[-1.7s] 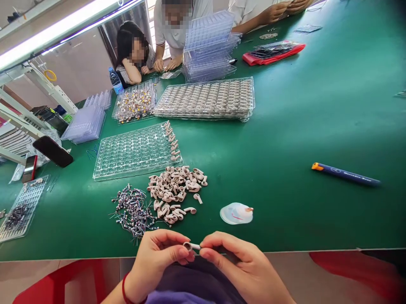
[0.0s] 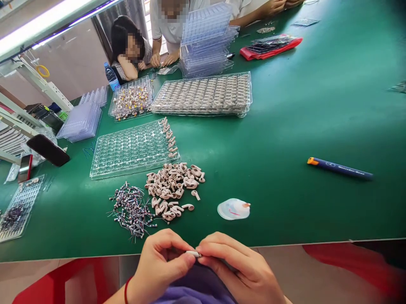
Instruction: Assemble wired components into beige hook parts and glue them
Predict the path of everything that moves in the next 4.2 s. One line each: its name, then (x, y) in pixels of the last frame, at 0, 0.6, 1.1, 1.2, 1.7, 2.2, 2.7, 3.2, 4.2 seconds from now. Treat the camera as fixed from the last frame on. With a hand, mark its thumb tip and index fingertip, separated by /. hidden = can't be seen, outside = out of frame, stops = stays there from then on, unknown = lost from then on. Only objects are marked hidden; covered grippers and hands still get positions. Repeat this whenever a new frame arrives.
beige hook part: (192, 253) (192, 256) (195, 255) (194, 255) (184, 243) stops
translucent glue bottle: (233, 209) (233, 209) (233, 209) (233, 209) (233, 209) (229, 246) (231, 261) stops
left hand: (197, 257)/(195, 257) (196, 261)/(196, 259) (188, 260)/(196, 255) (183, 259)/(195, 255) (177, 249)/(186, 246) (177, 246)/(183, 242) stops
right hand: (204, 254)/(198, 258) (204, 256)/(196, 262) (214, 255)/(211, 254) (233, 245)/(247, 245) (233, 234)/(257, 221) (227, 258)/(222, 233) (232, 269)/(221, 248) stops

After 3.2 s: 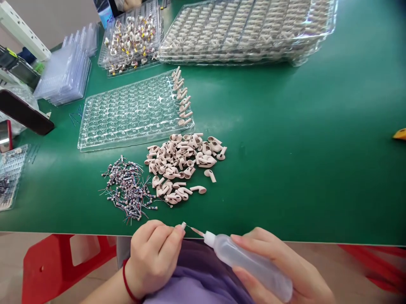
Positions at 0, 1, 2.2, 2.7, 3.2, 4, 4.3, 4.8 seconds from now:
beige hook part: (183, 225) (183, 226) (183, 226) (183, 228) (183, 255) (183, 249) stops
translucent glue bottle: (250, 264) (249, 264) (251, 264) (274, 230) (267, 195) stops
left hand: (176, 232)/(183, 230) (176, 233)/(184, 230) (176, 233)/(185, 229) (176, 235)/(184, 232) (186, 253)/(185, 261) (185, 248)/(187, 256) stops
right hand: (242, 263)/(233, 243) (240, 260)/(232, 242) (242, 261)/(233, 243) (262, 241)/(265, 212) unknown

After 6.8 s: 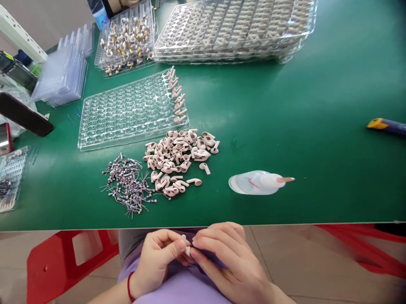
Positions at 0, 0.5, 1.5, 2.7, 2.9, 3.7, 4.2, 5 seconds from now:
beige hook part: (187, 246) (188, 249) (187, 244) (191, 251) (189, 249) (195, 254) (199, 258) (200, 258)
left hand: (185, 242)/(186, 247) (191, 251)/(189, 250) (182, 251)/(187, 245) (186, 258)/(193, 254) (185, 255)/(191, 251) (193, 267)/(198, 260) stops
right hand: (199, 242)/(197, 251) (200, 245)/(195, 253) (207, 249)/(205, 254) (310, 227)/(300, 221) (301, 225)/(284, 226) (201, 245)/(207, 272) (223, 231)/(211, 225) (217, 258)/(210, 264)

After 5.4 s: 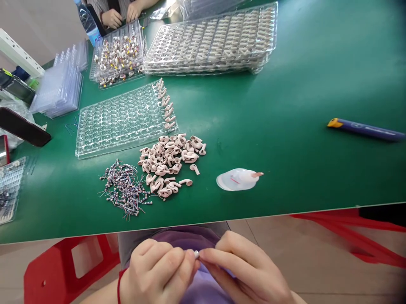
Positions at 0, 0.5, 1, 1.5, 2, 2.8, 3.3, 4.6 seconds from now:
right hand: (214, 254)/(202, 257) (211, 256)/(203, 263) (213, 258)/(203, 265) (213, 260)/(202, 265) (211, 260)/(201, 260) (204, 240)/(211, 272) (203, 243)/(208, 272) (191, 248)/(200, 259)

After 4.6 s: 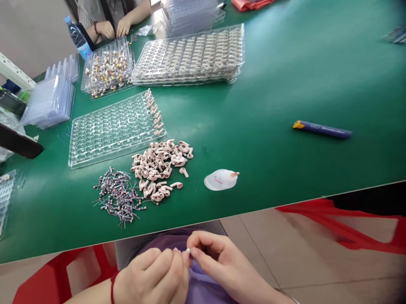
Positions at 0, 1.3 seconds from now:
beige hook part: (187, 252) (176, 234)
left hand: (183, 268)/(188, 264) (169, 238)/(174, 234)
right hand: (184, 251)/(194, 261) (239, 211)/(226, 211)

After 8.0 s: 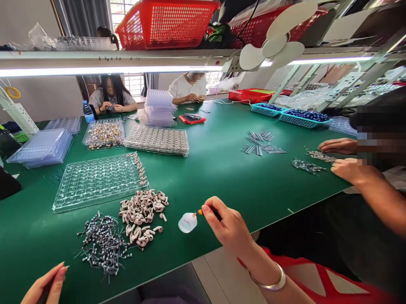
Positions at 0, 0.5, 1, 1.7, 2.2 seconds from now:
blue utility knife with orange tip: (210, 212) (209, 211) (216, 199) (214, 203) (214, 203)
right hand: (204, 206)/(207, 216) (204, 206)/(207, 215) (207, 195)/(207, 201) (187, 235)/(185, 218) (202, 240)/(207, 232)

